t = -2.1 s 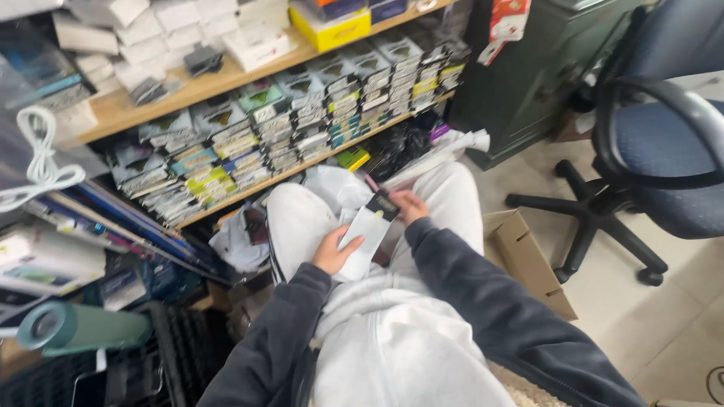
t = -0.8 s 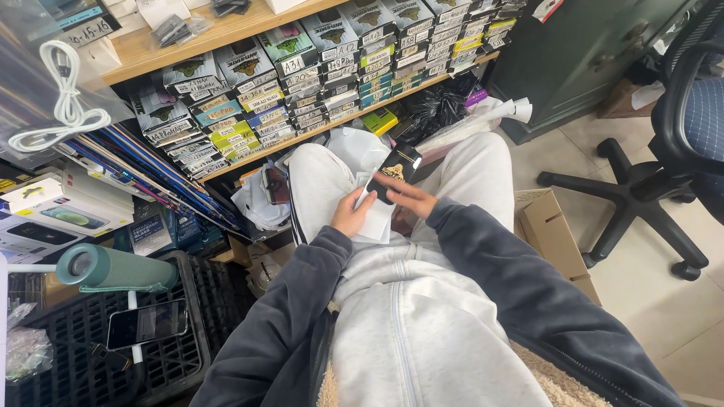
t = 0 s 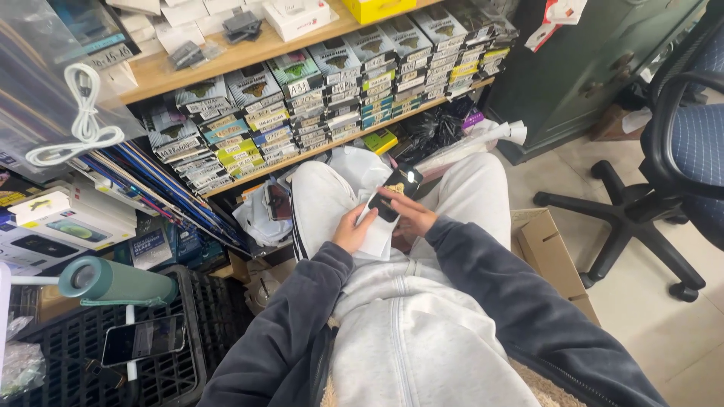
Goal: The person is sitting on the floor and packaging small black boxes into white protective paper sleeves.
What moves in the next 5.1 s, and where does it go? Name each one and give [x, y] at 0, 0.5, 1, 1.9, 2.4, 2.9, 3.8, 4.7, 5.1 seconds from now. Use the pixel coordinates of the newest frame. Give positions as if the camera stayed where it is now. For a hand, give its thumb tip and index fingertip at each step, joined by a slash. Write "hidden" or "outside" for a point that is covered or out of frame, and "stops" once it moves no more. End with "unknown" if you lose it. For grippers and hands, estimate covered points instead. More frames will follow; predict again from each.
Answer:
black screen protector with gold logo: [395, 192] [392, 190] [387, 186] [381, 185] [394, 191] [396, 193] [388, 193] [393, 192] [394, 191]
left hand: [377, 211]/[379, 211] [374, 211]/[375, 207] [371, 205]/[373, 204] [369, 204]/[368, 200] [377, 211]/[377, 207] stops
right hand: [391, 200]/[380, 188] [388, 208]/[376, 201] [384, 216]/[375, 200] [391, 205]/[381, 194] [387, 224]/[374, 203] [384, 220]/[378, 195] [401, 188]/[405, 166] [405, 185]/[414, 162] [387, 214]/[374, 201]

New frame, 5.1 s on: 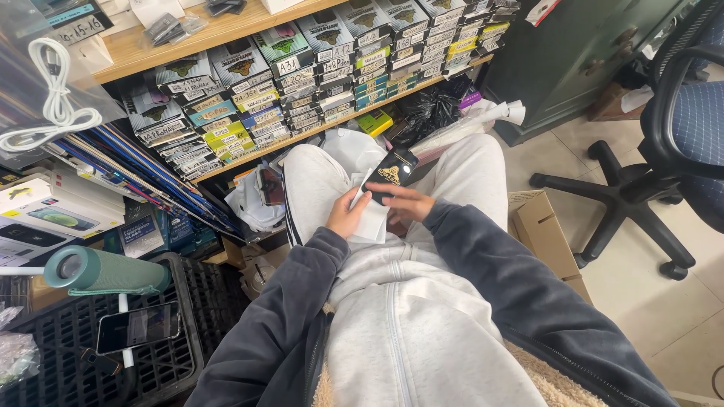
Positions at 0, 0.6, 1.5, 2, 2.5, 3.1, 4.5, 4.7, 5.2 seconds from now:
white paper sleeve: [360, 192] [360, 195] [358, 198] [365, 200] [365, 213] [370, 217] [374, 205] [379, 203] [557, 192]
right hand: [383, 199]/[370, 184] [379, 206]/[367, 187] [402, 167]/[414, 149] [397, 176]/[396, 171] [393, 175]/[400, 171] [410, 161]/[409, 161] [390, 186]/[389, 178] [397, 180]/[399, 170] [591, 197]/[595, 197]

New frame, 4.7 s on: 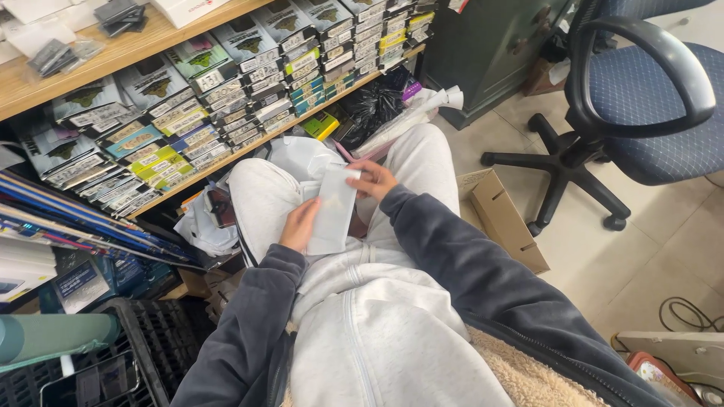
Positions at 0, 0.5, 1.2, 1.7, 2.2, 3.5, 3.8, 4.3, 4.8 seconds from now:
white paper sleeve: [334, 207] [505, 168] hidden hidden hidden hidden hidden hidden hidden
black screen protector with gold logo: hidden hidden hidden hidden hidden hidden hidden [350, 180] [366, 165]
stack of white paper sleeves: [318, 226] [342, 206] [360, 199] [348, 206] [338, 215] [335, 240] stops
left hand: [321, 199]/[323, 198] [317, 204]/[329, 202] [314, 201]/[326, 200] [318, 213]/[328, 203] [328, 215]/[333, 204] [330, 215]/[327, 210] [333, 215]/[325, 212] [326, 210]/[317, 209] [320, 211]/[317, 210]
right hand: [348, 181]/[349, 171] [536, 169]/[539, 168] [479, 257]/[480, 253] [465, 176]/[464, 169] [354, 177]/[348, 184] [342, 193]/[344, 197] [346, 187]/[349, 190] [354, 168]/[357, 172] [377, 152]/[381, 167]

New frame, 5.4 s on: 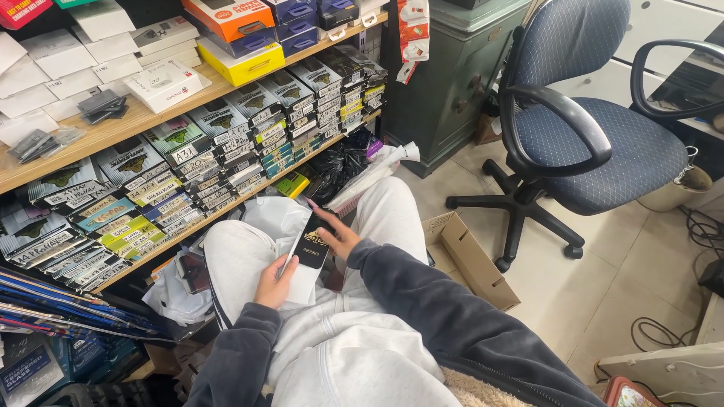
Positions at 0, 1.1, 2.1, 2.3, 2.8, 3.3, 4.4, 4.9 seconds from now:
black screen protector with gold logo: [316, 239] [310, 235] [313, 233] [313, 233] [309, 229] [303, 229] [313, 234] [315, 234]
white paper sleeve: [291, 259] [285, 255] [287, 253] [287, 253] [284, 248] [280, 244] [287, 253] [289, 252]
left hand: [298, 257]/[293, 256] [290, 254]/[291, 252] [292, 256]/[295, 251] [294, 255]/[295, 252] [289, 255]/[291, 251] [284, 252]/[285, 250] [294, 256]/[295, 252] [294, 257]/[297, 252]
right hand: [319, 229]/[315, 210] [308, 254]/[297, 244] [308, 262]/[294, 248] [308, 240]/[301, 224] [307, 257]/[295, 248] [310, 250]/[299, 238] [310, 250]/[300, 238] [310, 262]/[296, 249]

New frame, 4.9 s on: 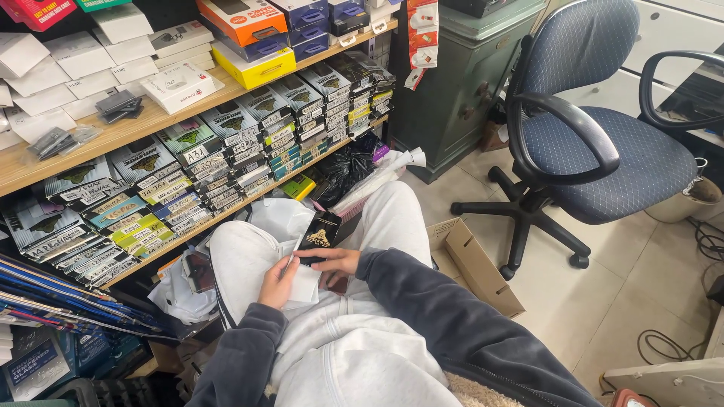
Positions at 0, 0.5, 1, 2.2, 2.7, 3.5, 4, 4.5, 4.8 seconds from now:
black screen protector with gold logo: [318, 237] [315, 235] [314, 234] [313, 228] [316, 232] [321, 231] [320, 228] [329, 223] [335, 204]
white paper sleeve: [292, 256] [290, 253] [291, 250] [292, 248] [293, 252] [297, 250] [306, 260] [312, 265] [313, 265]
stack of white paper sleeves: [304, 287] [304, 287] [304, 287] [304, 287] [304, 287] [304, 287] [304, 287] [288, 256] [291, 255]
left hand: [297, 260]/[300, 256] [295, 257]/[297, 253] [294, 255]/[297, 252] [297, 250]/[295, 248] [301, 252]/[301, 249] [303, 251]/[305, 248] [313, 252]/[307, 249] [303, 249]/[305, 251] [306, 250]/[307, 255]
right hand: [312, 266]/[299, 252] [314, 262]/[300, 245] [319, 236]/[319, 213] [322, 249]/[314, 252] [314, 264]/[303, 240] [316, 239]/[311, 223] [327, 225]/[328, 229] [335, 216]/[337, 217] [339, 211]/[341, 207]

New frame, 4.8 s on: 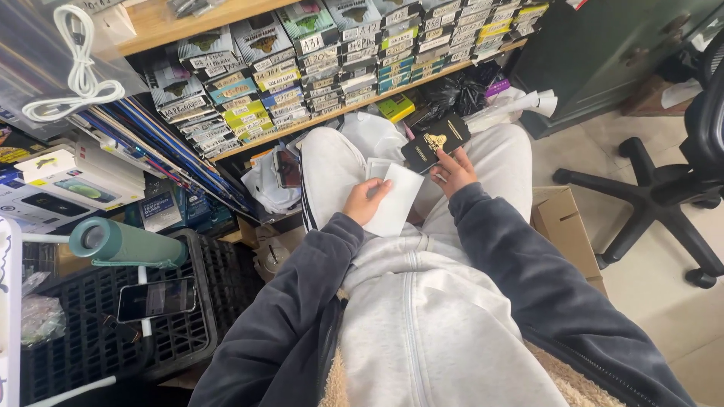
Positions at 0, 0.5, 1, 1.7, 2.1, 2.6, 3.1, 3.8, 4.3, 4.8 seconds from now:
black screen protector with gold logo: [436, 142] [425, 150] [415, 164] [411, 162] hidden hidden hidden hidden hidden hidden
white paper sleeve: [393, 200] [391, 199] [393, 199] [394, 198] [392, 195] [547, 156] [538, 266] [536, 250] stops
stack of white paper sleeves: [377, 183] [376, 177] [376, 177] [376, 177] [376, 177] [384, 199] [396, 195] [408, 187] [414, 175] [432, 172]
left hand: [391, 183]/[388, 188] [387, 179]/[387, 183] [389, 181]/[389, 185] [395, 187]/[387, 185] [391, 180]/[380, 179] [382, 195]/[395, 187] [395, 190]/[405, 185] [408, 185]/[415, 183] [414, 173]/[422, 174] [429, 172]/[438, 171]
right hand: [438, 151]/[441, 147] [427, 160]/[429, 153] [428, 165]/[433, 146] [424, 163]/[428, 147] [409, 178]/[408, 170] [583, 155]/[588, 152] [566, 260]/[570, 260] [524, 263]/[523, 264] [478, 186]/[487, 186] [509, 249]/[509, 245]

